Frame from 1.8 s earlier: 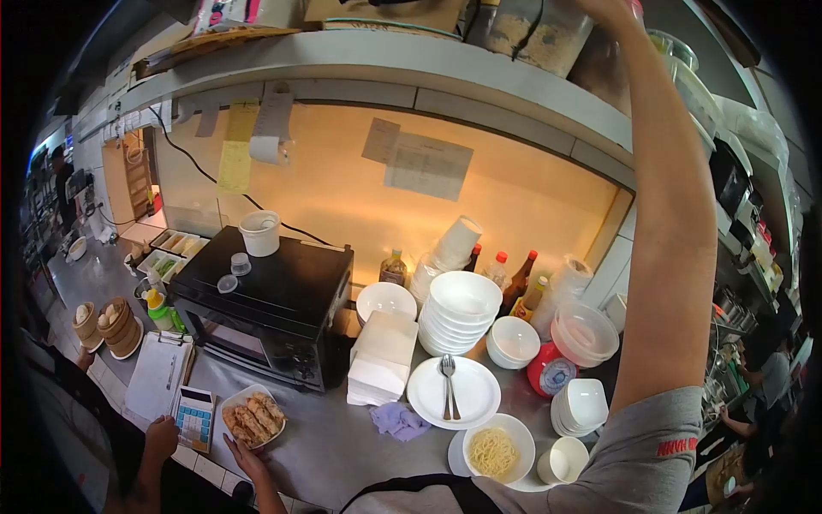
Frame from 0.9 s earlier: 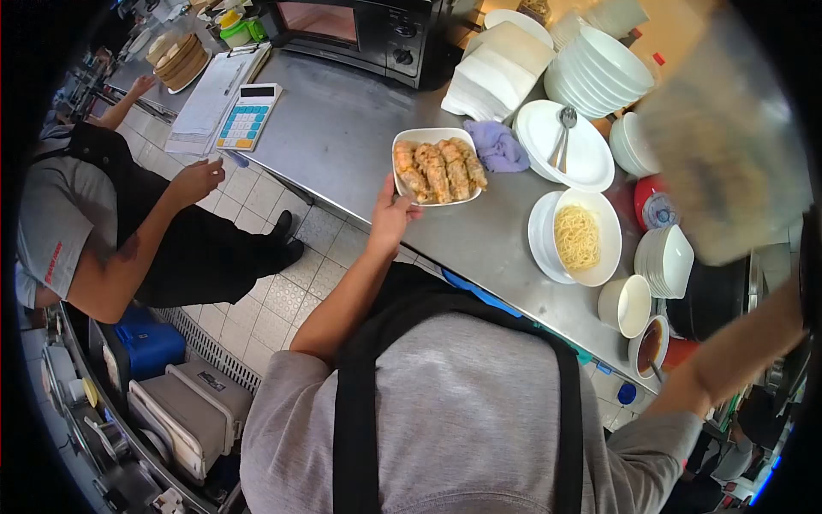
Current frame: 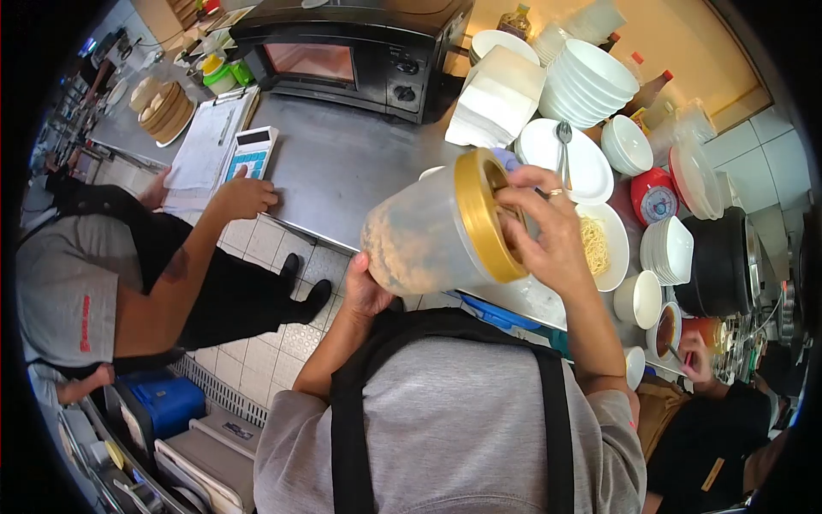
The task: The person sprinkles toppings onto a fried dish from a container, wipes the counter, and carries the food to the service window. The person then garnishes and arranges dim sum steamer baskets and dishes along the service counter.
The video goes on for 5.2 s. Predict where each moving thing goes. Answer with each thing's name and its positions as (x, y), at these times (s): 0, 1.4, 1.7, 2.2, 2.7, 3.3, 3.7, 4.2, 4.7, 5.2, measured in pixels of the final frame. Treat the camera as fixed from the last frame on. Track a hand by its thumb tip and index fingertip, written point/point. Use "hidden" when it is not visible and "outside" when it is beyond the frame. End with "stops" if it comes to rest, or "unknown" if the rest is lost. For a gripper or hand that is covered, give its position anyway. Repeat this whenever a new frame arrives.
clear plastic topping container: (434, 231) (336, 248) (345, 232) (370, 221) (372, 218) (372, 218) (375, 211) (395, 219) (370, 219) (348, 220)
round yellow lid: (492, 216) (381, 150) stops
small white plastic spoon: hidden (304, 219) (315, 217) (335, 214) (364, 210) (375, 212) (398, 207) (425, 196) (452, 186) (495, 187)
left hand: (357, 254)/(398, 223) (264, 263)/(300, 237) (273, 248)/(311, 225) (296, 223)/(338, 204) (298, 225)/(343, 206) (295, 222)/(341, 204) (303, 215)/(343, 199) (326, 215)/(364, 205) unknown
right hand: (505, 224)/(502, 184) (388, 145)/(375, 139) (346, 180)/(338, 172) (379, 205)/(370, 195) (390, 207)/(390, 199) (404, 212)/(387, 200) (411, 207)/(408, 205) (424, 208)/(415, 218) (487, 187)/(476, 196) (519, 197)/(514, 199)

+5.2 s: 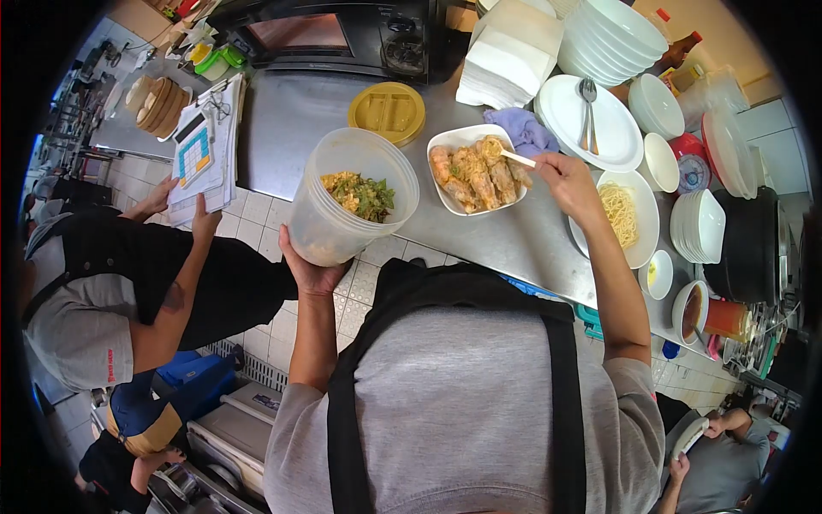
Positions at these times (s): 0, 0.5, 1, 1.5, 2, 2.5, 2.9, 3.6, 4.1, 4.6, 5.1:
clear plastic topping container: (352, 198) (387, 189) (410, 190) (406, 183) (361, 184) (370, 187) (395, 188) (396, 198) (353, 200) (363, 187) (370, 188)
small white plastic spoon: (511, 155) (488, 158) (478, 162) (469, 165) (526, 140) (516, 171) (505, 160) (439, 190) (473, 151) (492, 169) (516, 157)
left hand: (280, 227)/(317, 201) (305, 205)/(345, 184) (330, 190)/(372, 177) (327, 190)/(367, 174) (290, 211)/(324, 187) (295, 210)/(330, 188) (315, 201)/(353, 183) (319, 206)/(359, 188) (281, 228)/(317, 204) (290, 215)/(325, 191) (295, 212)/(332, 190)
right hand: (538, 166)/(533, 168) (531, 183)/(522, 172) (437, 199)/(436, 203) (497, 164)/(486, 173) (549, 146)/(543, 152) (545, 179)/(539, 175) (544, 186)/(536, 175) (460, 184)/(450, 195) (496, 151)/(490, 155) (519, 166)/(513, 166) (543, 170)/(541, 162)

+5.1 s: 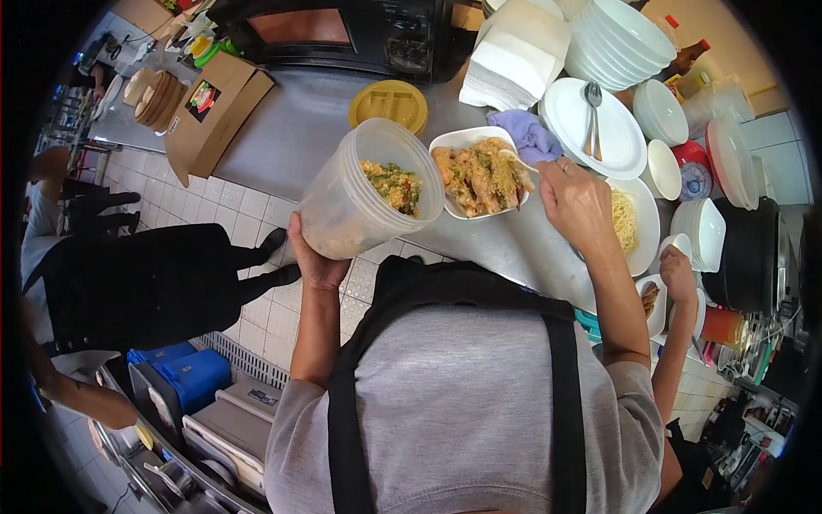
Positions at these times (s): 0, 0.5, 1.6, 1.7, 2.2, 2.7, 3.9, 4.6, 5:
clear plastic topping container: (370, 189) (409, 204) (377, 185) (377, 186) (412, 212) (416, 195) (383, 198) (283, 209) (302, 251)
round yellow lid: (388, 108) (388, 108) (388, 108) (388, 108) (388, 108) (388, 108) (388, 108) (388, 108) (364, 111)
small white plastic spoon: (520, 162) hidden (495, 190) (498, 190) (439, 190) (436, 210) (373, 211) (291, 222) (307, 259)
left hand: (293, 212)/(331, 190) (329, 205)/(369, 187) (301, 211)/(342, 188) (302, 212)/(342, 189) (320, 209)/(367, 189) (329, 205)/(374, 184) (301, 218)/(345, 194) (259, 242)/(294, 199) (262, 299)/(289, 259)
right hand: (547, 177)/(545, 168) (454, 222)/(448, 221) (531, 197)/(523, 191) (532, 199)/(526, 193) (491, 216)/(481, 196) (477, 203)/(480, 185) (527, 213)/(526, 214) (457, 152)/(452, 145) (363, 146)/(357, 122)

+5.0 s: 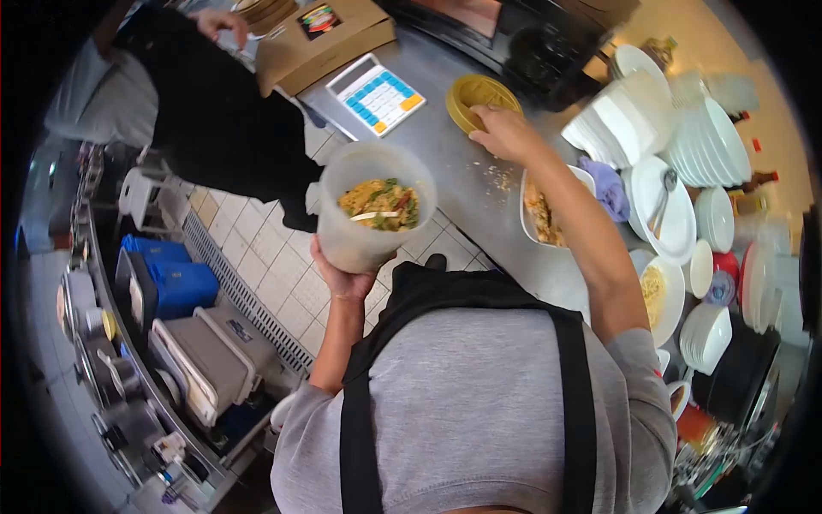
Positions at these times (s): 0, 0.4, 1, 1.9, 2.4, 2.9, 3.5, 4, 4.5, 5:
white square dish of fried shrimp: (552, 209) (552, 209) (552, 209) (552, 209) (561, 207) (489, 207) (388, 241) (361, 288) (290, 297) (285, 294)
clear plastic topping container: (372, 207) (406, 180) (685, 38) hidden hidden hidden hidden hidden hidden hidden
round yellow lid: (483, 105) (426, 152) hidden hidden hidden hidden hidden hidden hidden hidden
purple cloth: (605, 188) (605, 188) (605, 188) (605, 188) (605, 188) (605, 188) (605, 188) (605, 192) (540, 162) (579, 224)
left hand: (312, 236)/(354, 209) (332, 195)/(381, 173) (544, 8)/(642, 18) (657, 75)/(657, 57) (533, 224)/(531, 215) (448, 231)/(457, 216) (368, 276)/(370, 254) (354, 321)/(350, 306) (289, 333)/(285, 318) (281, 330)/(278, 315)
right hand: (472, 136)/(474, 111) (455, 215)/(438, 163) unknown

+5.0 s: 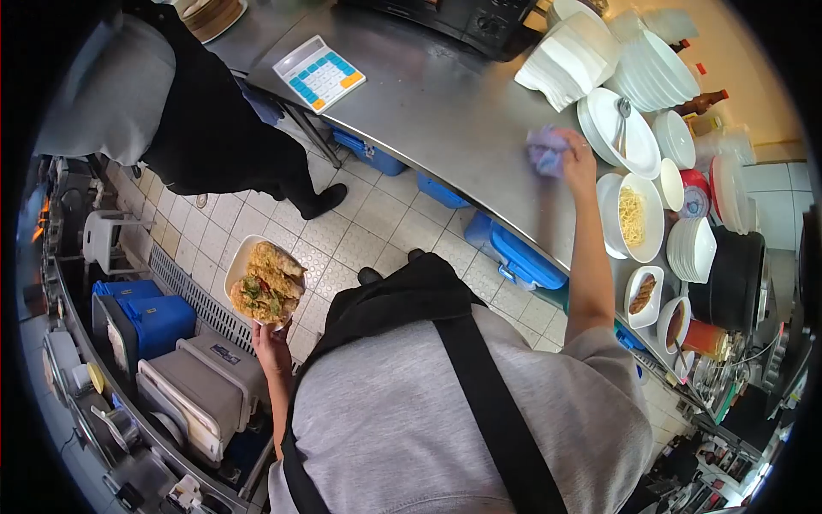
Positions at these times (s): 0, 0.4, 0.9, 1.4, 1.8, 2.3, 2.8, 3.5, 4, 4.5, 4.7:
white square dish of fried shrimp: (266, 283) (274, 283) (267, 303) (199, 309) (164, 306) (105, 272) (81, 219) (107, 91) (144, 41) (169, 8) outside
purple cloth: (548, 152) (420, 175) (386, 78) (488, 159) (247, 222) hidden hidden hidden hidden hidden hidden
blue cloth: hidden hidden hidden hidden hidden (204, 12) (204, 12) (201, 8) (158, 24) (180, 18) (199, 20)
left hand: (268, 323)/(262, 308) (283, 325)/(276, 309) (285, 344)/(276, 331) (214, 336)/(211, 322) (177, 333)/(177, 318) (106, 297)/(110, 284) (79, 235)/(85, 226) (99, 108)/(106, 101) (134, 49)/(143, 46) (158, 17)/(164, 14) outside
right hand: (555, 153)/(549, 136) (439, 155)/(425, 160) (411, 93)/(389, 90) (520, 133)/(514, 128) (200, 229)/(197, 228) (103, 253)/(106, 253) (76, 204)/(83, 200) (199, 11)/outside (158, 22)/(159, 24) (174, 14)/(179, 12) (191, 23)/(198, 13)

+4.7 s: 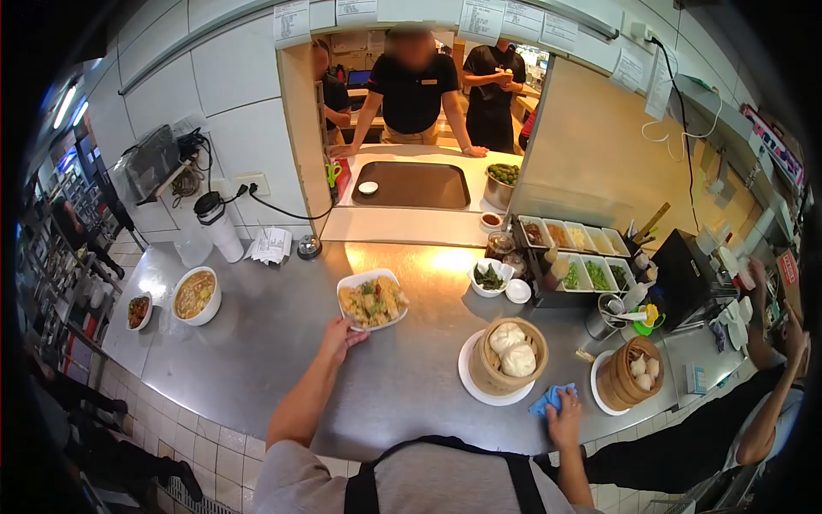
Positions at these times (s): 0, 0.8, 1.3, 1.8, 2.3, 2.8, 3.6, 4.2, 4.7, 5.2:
white square dish of fried shrimp: (372, 299) (401, 227) stops
blue cloth: (552, 401) (557, 393) (553, 367) (560, 370) stops
bamboo steamer basket with two white buns: (511, 352) (511, 352) (497, 358) (477, 342) (476, 339) (485, 327) (516, 315) stops
white plate with bamboo bun steamer: (496, 379) (496, 379) (485, 385) (471, 375) (471, 375) (471, 375) (472, 353) (490, 338) stops
stack of bamboo dumpling steamers on a white plate: (629, 375) (629, 375) (629, 375) (629, 375) (629, 375) (629, 375) (629, 375) (624, 382) (550, 407) (409, 364)
left hand: (353, 322)/(358, 316) (455, 312)/(458, 314) (450, 368)/(445, 362) (428, 390)/(426, 387) (441, 350)/(436, 339) (442, 336)/(441, 325) (438, 357)/(430, 346) (612, 380)/(592, 374) (521, 408)/(512, 394) (385, 405)/(384, 393)
right hand: (547, 410)/(559, 394) (548, 400)/(558, 383) (551, 364)/(556, 359) (507, 386)/(517, 353) (489, 367)/(501, 351) (497, 357)/(510, 339) (669, 388)/(672, 383) (651, 377)/(641, 371) (591, 410)/(577, 405) (559, 297)/(568, 288)

